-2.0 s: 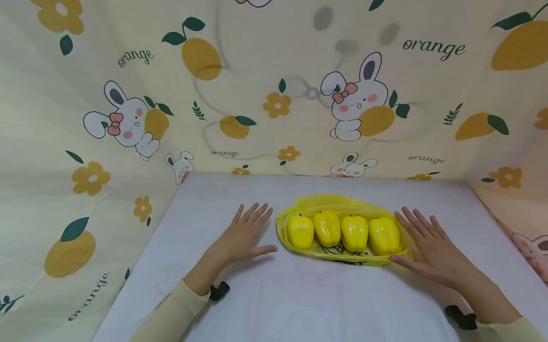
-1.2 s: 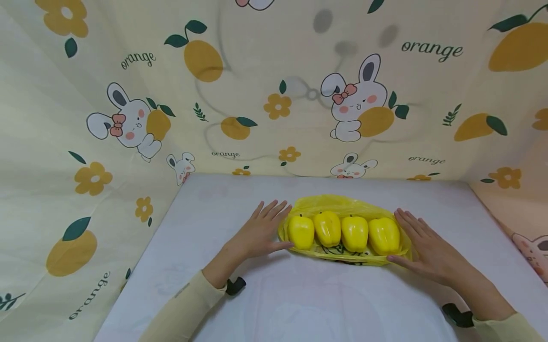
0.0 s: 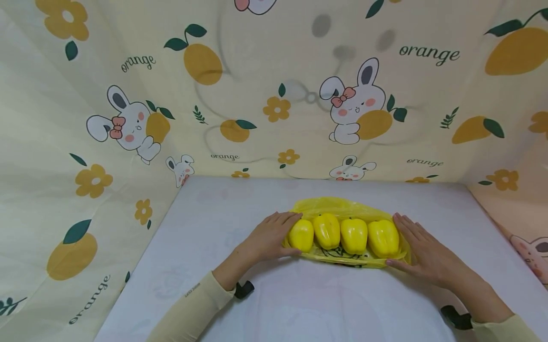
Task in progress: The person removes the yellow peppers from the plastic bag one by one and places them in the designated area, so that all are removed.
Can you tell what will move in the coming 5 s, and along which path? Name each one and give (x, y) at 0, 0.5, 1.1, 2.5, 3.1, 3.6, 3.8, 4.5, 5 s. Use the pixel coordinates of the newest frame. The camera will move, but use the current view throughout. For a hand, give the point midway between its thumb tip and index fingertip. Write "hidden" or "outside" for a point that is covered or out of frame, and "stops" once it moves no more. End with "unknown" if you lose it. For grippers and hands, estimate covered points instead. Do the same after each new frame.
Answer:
yellow bell pepper: (301, 235) (301, 235) (300, 233) (287, 223) (276, 220) (270, 216) (268, 215) stops
left hand: (306, 233) (306, 235) (305, 233) (289, 224) (278, 220) (272, 216) (270, 215) stops

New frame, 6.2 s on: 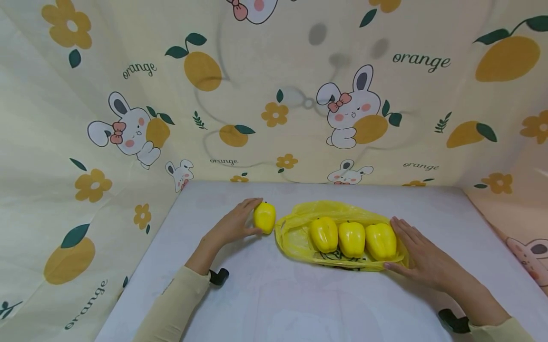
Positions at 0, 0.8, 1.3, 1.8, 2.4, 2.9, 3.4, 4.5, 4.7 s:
left hand: (268, 216) (283, 216) (295, 222) (304, 226) (313, 229) (319, 233) (324, 235) stops

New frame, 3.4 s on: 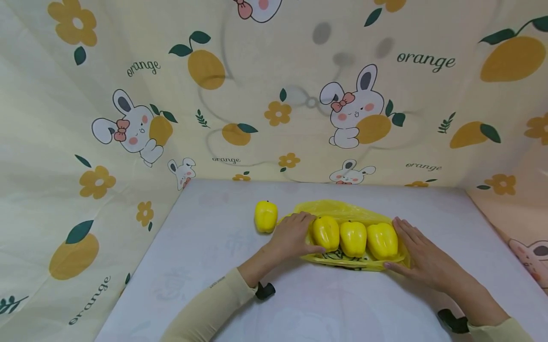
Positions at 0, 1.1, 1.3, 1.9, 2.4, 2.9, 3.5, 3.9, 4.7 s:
yellow bell pepper: (325, 233) (326, 232) (326, 232) (320, 229) (310, 224) (300, 220) (287, 217) (278, 212) (261, 209)
left hand: (325, 234) (326, 232) (326, 232) (320, 230) (311, 225) (301, 222) (287, 219) (278, 215) (261, 211)

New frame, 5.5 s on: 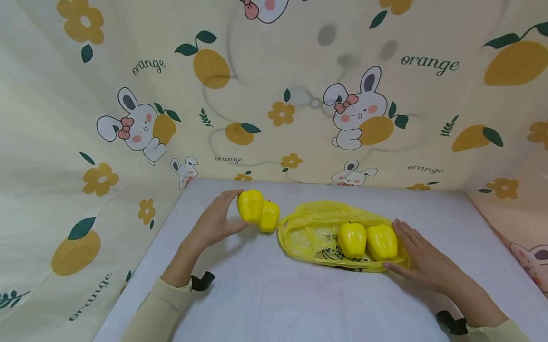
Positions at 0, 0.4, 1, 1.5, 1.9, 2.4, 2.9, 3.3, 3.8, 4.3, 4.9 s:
left hand: (250, 208) (245, 207) (244, 209) (244, 211) (245, 213) (245, 214) (245, 215) (244, 215) (251, 210) (264, 210) (283, 213)

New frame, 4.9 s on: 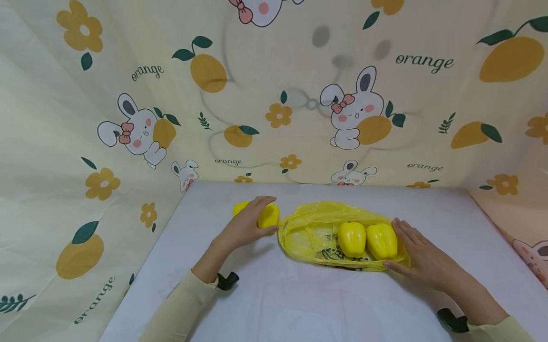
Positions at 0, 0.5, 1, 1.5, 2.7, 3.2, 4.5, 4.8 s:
left hand: (282, 214) (297, 217) (313, 222) (323, 227) (346, 235) (353, 236) stops

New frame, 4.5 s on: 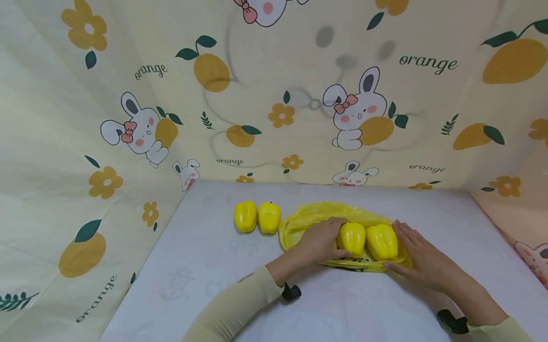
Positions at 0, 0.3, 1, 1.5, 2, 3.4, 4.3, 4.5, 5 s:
yellow bell pepper: (352, 238) (350, 238) (338, 232) (327, 226) (314, 220) (278, 208) (257, 204) (251, 204) (243, 203)
left hand: (354, 237) (353, 238) (340, 231) (328, 225) (315, 221) (279, 210) (259, 208) (253, 207) (243, 205)

